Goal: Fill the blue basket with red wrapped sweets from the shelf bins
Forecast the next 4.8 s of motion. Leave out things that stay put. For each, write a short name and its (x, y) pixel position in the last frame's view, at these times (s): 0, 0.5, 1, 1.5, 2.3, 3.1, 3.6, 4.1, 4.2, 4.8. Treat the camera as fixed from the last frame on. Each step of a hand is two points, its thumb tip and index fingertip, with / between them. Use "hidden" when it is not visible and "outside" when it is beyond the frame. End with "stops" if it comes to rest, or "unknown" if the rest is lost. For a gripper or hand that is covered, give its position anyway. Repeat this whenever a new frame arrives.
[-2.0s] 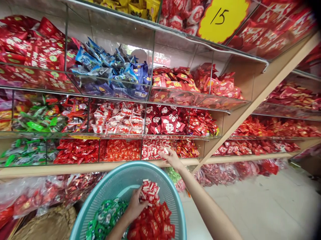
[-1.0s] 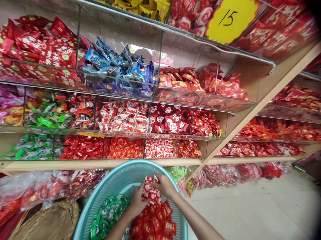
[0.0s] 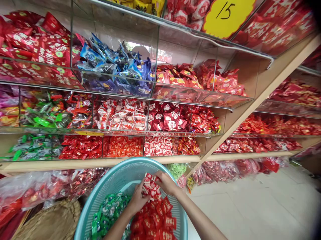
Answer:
right hand: (159, 181)/(152, 179) (158, 175)/(154, 170) (160, 152)/(161, 146) (156, 150)/(159, 140) unknown

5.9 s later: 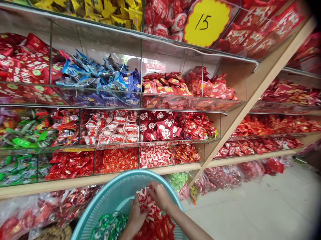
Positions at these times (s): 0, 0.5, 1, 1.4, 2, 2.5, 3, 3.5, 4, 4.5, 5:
handful of red-and-white wrapped sweets: hidden hidden hidden (163, 151) (166, 148) (166, 154) (157, 182) (160, 180) (163, 185) (161, 189) (154, 192)
left hand: (147, 207)/(139, 193) (145, 209)/(140, 193) (148, 209)/(142, 193) (145, 208)/(142, 193) (143, 201)/(138, 190) (142, 192)/(141, 185) (154, 189)/(151, 189) (150, 197)/(148, 198) (137, 199)/(138, 197) (134, 203)/(134, 197) (143, 192)/(142, 192)
right hand: (149, 188)/(147, 189) (159, 164)/(157, 164) (154, 158)/(159, 149) (161, 153)/(160, 148) (162, 146)/(163, 143) (163, 152)/(164, 152) (154, 179)/(154, 178) (160, 178)/(160, 177) (161, 184)/(161, 183) (158, 190)/(158, 189) (153, 192)/(151, 189)

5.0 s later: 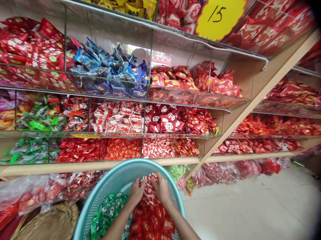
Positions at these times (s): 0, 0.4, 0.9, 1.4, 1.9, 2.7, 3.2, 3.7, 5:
left hand: (144, 179)/(142, 179) (145, 183)/(140, 179) (145, 183)/(141, 179) (145, 184)/(142, 180) (146, 184)/(143, 180) (145, 185)/(143, 180) (144, 183)/(144, 181) (140, 184)/(142, 181) (144, 188)/(143, 183)
right hand: (153, 179)/(152, 177) (155, 178)/(154, 177) (157, 180)/(156, 178) (152, 174)/(153, 176) (153, 171)/(154, 176) (151, 166)/(149, 169) (150, 180)/(146, 174) (146, 187)/(143, 184) (147, 185)/(147, 189)

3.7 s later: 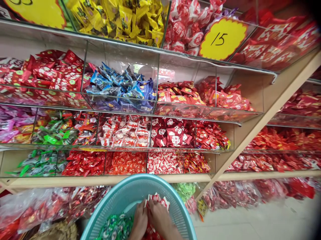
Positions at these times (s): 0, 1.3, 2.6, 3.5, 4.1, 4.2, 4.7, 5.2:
left hand: (145, 203)/(147, 199) (150, 209)/(149, 202) (150, 210)/(147, 201) (147, 211)/(143, 199) (147, 212)/(142, 200) (150, 211)/(145, 199) (152, 214)/(144, 199) (154, 214)/(145, 198)
right hand: (152, 207)/(148, 203) (153, 205)/(154, 210) unknown

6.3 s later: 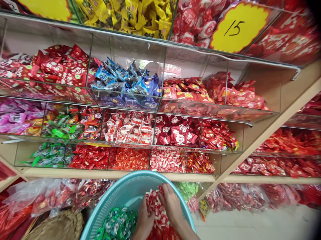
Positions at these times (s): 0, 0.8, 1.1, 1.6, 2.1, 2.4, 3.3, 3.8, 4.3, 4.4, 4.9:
handful of red-and-white wrapped sweets: hidden hidden hidden hidden hidden hidden (171, 167) (154, 197) (158, 186) (158, 187) hidden

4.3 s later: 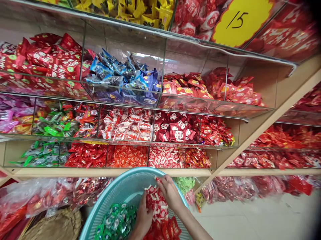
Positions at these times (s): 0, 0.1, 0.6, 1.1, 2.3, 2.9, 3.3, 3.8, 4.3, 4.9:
handful of red-and-white wrapped sweets: hidden hidden hidden hidden (164, 154) (171, 168) (159, 191) (162, 190) (161, 187) (156, 187)
left hand: (153, 207)/(148, 189) (153, 208)/(148, 189) (152, 208)/(146, 190) (151, 207)/(145, 190) (151, 202)/(141, 188) (150, 203)/(143, 188) (147, 202)/(141, 189) (149, 205)/(144, 189) (149, 206)/(144, 190) (150, 208)/(143, 191)
right hand: (159, 181)/(156, 181) (158, 182)/(156, 181) (162, 170)/(158, 169) (154, 156)/(161, 149) (161, 153)/(161, 151) (167, 166)/(168, 164) (159, 194)/(158, 190) (162, 188)/(159, 186) (162, 185)/(160, 185) (157, 185)/(156, 186)

